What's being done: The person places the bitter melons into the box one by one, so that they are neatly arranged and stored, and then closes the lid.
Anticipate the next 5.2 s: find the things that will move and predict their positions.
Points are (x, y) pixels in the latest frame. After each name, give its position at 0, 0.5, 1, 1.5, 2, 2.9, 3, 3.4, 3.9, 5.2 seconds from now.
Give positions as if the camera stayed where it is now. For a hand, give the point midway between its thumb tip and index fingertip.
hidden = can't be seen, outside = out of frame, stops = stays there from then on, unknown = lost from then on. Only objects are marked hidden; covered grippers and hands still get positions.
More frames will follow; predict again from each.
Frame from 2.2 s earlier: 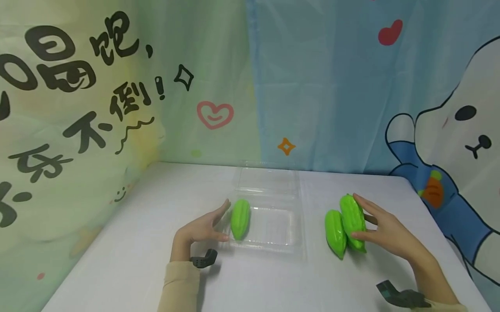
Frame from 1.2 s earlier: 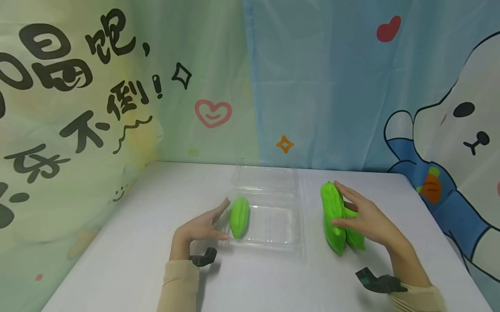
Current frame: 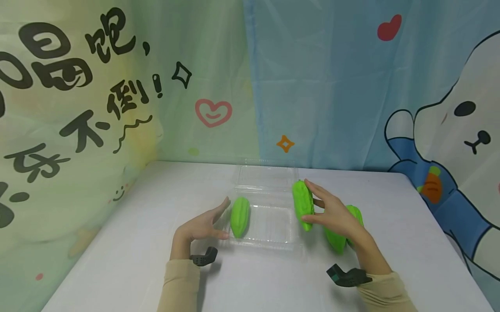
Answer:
green bitter melon: (303, 205) (293, 205) (282, 205) (273, 206) (265, 207) (261, 210) (261, 210) (260, 212) (260, 216) (260, 218)
right hand: (306, 197) (296, 197) (286, 198) (277, 198) (270, 199) (266, 202) (266, 203) (265, 205) (264, 208) (265, 209)

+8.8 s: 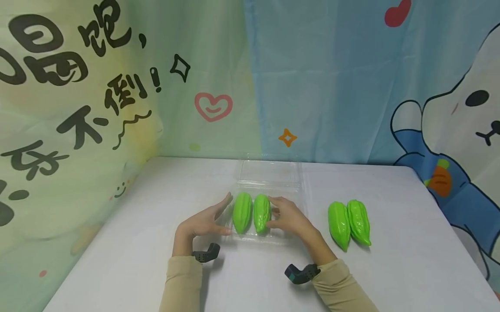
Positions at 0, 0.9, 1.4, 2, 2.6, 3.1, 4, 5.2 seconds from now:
right hand: (272, 209) (271, 208) (270, 209) (269, 209) (275, 202) (294, 199) (354, 195) (366, 212)

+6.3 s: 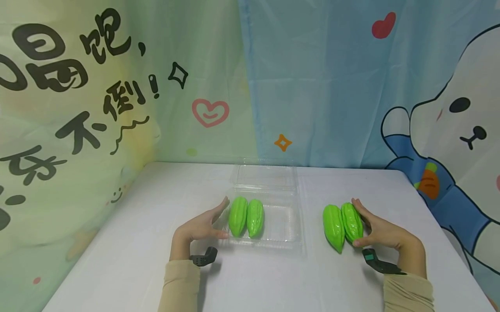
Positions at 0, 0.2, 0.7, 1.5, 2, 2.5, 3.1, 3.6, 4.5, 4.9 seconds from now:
green bitter melon: (352, 224) (352, 224) (352, 223) (352, 223) (352, 222) (354, 220) (357, 218) (356, 212) (335, 203) (319, 198)

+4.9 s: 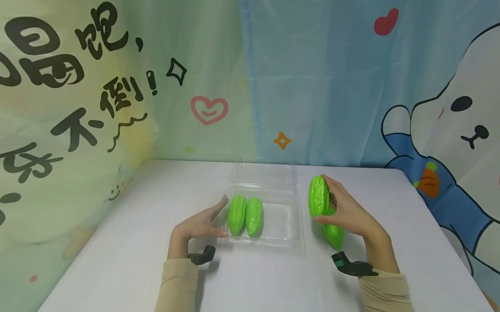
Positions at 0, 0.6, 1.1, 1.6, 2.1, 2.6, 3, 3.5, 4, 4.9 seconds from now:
green bitter melon: (319, 198) (292, 199) (277, 206) (274, 212) (274, 215) stops
right hand: (321, 194) (296, 196) (282, 201) (278, 207) (277, 208) (277, 209) (276, 210) (277, 211) (278, 213) (280, 214)

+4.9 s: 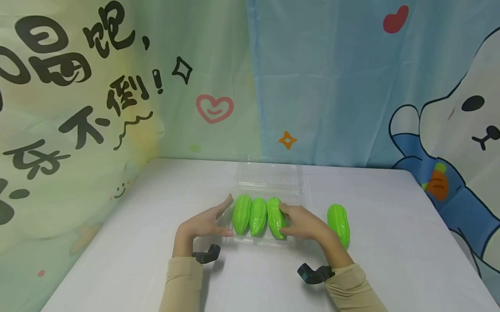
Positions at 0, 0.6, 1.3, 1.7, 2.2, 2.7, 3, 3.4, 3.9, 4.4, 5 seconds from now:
right hand: (284, 214) (284, 215) (284, 214) (284, 214) (284, 214) (284, 215) (284, 215) (285, 215) (291, 209) (313, 200) (336, 205)

